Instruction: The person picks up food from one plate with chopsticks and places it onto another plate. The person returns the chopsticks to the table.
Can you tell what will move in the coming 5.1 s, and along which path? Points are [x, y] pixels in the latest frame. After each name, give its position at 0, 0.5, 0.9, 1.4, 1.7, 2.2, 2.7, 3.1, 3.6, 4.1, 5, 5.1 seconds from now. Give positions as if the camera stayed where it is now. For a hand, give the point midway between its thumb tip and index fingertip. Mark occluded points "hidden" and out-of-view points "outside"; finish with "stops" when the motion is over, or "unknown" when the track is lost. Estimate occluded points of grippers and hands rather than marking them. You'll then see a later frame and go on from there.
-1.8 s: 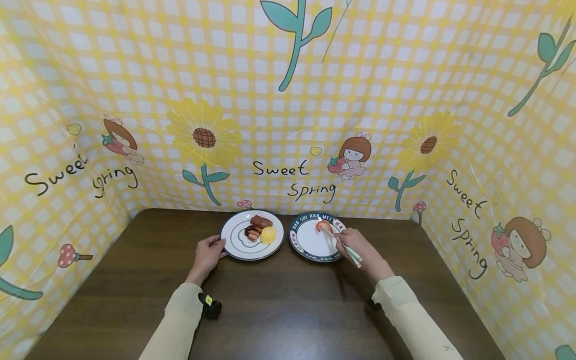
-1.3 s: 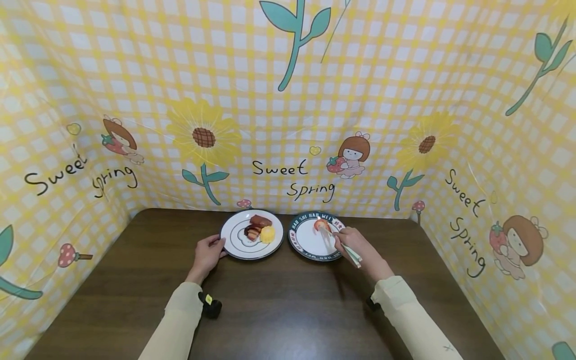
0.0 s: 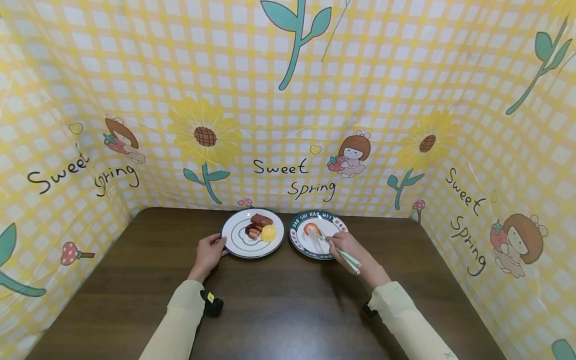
pale green chopsticks: [341, 255] [337, 257] [334, 258] [330, 258] [325, 258] [315, 259] [310, 259] [304, 258] [299, 255] [294, 253] stops
orange and white shrimp: [311, 229] [305, 231] [302, 233] [296, 233] [291, 233] [281, 237] [277, 239] [271, 239] [267, 238] [264, 238] [262, 242] [262, 242]
right hand: [318, 241] [312, 243] [309, 245] [305, 244] [300, 245] [291, 248] [286, 248] [281, 249] [275, 246] [271, 246] stops

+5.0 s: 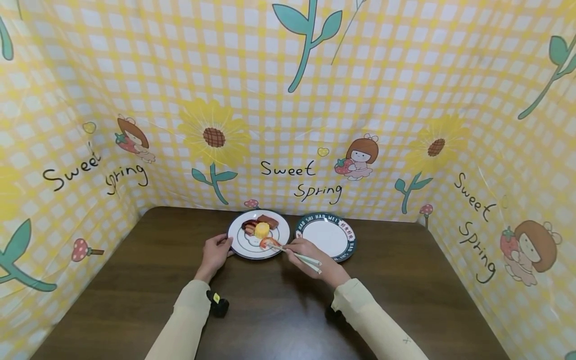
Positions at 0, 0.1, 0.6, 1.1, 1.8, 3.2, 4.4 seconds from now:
pale green chopsticks: [298, 257] [298, 257] [306, 256] [330, 251] [376, 222] [374, 241] [373, 237]
right hand: [275, 249] [276, 250] [283, 249] [307, 240] [352, 215] [368, 245] [368, 247]

